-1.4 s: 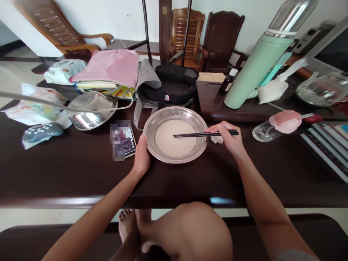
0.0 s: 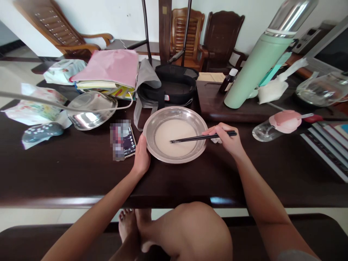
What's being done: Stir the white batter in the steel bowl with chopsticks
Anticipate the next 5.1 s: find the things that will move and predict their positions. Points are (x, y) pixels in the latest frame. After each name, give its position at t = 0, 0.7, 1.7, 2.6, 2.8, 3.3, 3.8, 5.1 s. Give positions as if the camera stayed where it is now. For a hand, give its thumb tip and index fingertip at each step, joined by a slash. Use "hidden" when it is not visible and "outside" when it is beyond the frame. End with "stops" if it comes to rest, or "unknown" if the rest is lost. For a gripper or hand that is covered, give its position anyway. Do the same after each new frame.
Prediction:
pair of black chopsticks: (204, 138) (207, 137) (206, 134) (208, 136) (204, 133) (210, 133) (208, 136) (209, 136)

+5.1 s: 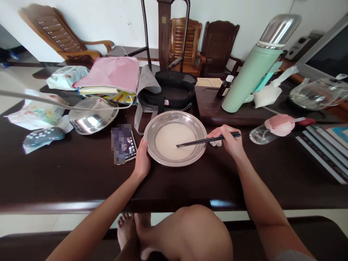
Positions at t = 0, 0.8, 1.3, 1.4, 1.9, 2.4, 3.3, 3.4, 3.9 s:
pair of black chopsticks: (208, 140) (207, 139) (208, 141) (199, 143) (198, 142) (200, 140) (203, 139) (205, 142) (202, 143)
right hand: (217, 127)/(212, 138) (216, 130)/(211, 139) (216, 130)/(212, 140) (208, 135)/(206, 142) (208, 135)/(205, 141) (209, 134)/(206, 141) (211, 132)/(207, 140) (214, 130)/(211, 142) (210, 133)/(208, 142)

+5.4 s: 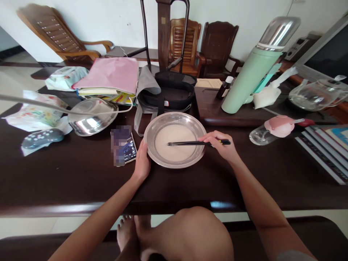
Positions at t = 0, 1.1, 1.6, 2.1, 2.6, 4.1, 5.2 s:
pair of black chopsticks: (199, 143) (200, 142) (200, 143) (199, 141) (200, 141) (203, 140) (210, 141)
right hand: (207, 137)/(205, 143) (208, 136)/(205, 142) (208, 137)/(205, 143) (207, 137)/(204, 142) (208, 136)/(205, 142) (211, 133)/(207, 140) (220, 128)/(214, 140)

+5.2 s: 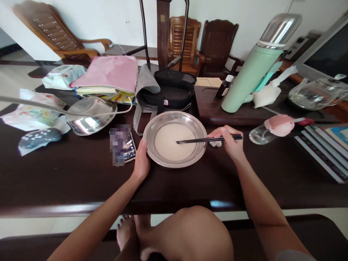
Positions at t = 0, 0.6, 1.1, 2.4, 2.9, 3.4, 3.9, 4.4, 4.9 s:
pair of black chopsticks: (209, 140) (209, 142) (209, 140) (198, 142) stops
right hand: (220, 128)/(214, 139) (220, 128)/(215, 140) (220, 127)/(214, 139) (206, 136)/(203, 142) stops

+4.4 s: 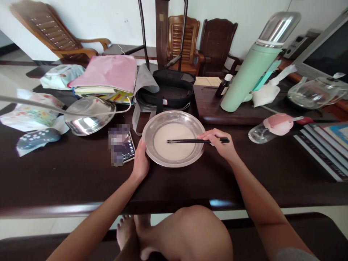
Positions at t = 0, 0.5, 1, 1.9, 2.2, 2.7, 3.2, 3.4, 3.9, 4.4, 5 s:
pair of black chopsticks: (198, 141) (198, 141) (197, 141) (205, 142) (205, 139) (206, 138) (208, 139) (204, 144) (201, 143) (199, 141) (207, 138)
right hand: (208, 135)/(205, 141) (206, 135)/(203, 141) (205, 135)/(203, 141) (215, 130)/(211, 141) (214, 129)/(209, 138) (215, 128)/(210, 138) (217, 127)/(212, 138) (213, 131)/(209, 142) (210, 133)/(207, 142) (209, 133)/(206, 141) (216, 127)/(212, 138)

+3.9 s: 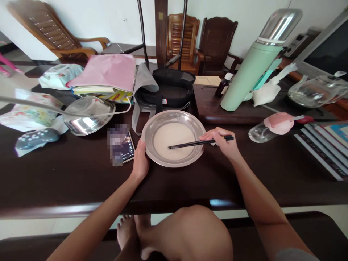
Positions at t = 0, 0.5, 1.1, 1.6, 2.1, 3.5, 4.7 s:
pair of black chopsticks: (201, 143) (199, 141) (207, 138) (209, 139) (208, 141) (208, 139) (198, 141)
right hand: (210, 132)/(207, 141) (209, 132)/(206, 140) (216, 127)/(211, 137) (219, 126)/(214, 138) (218, 127)/(213, 139) (218, 127)/(212, 137) (207, 134)/(205, 140)

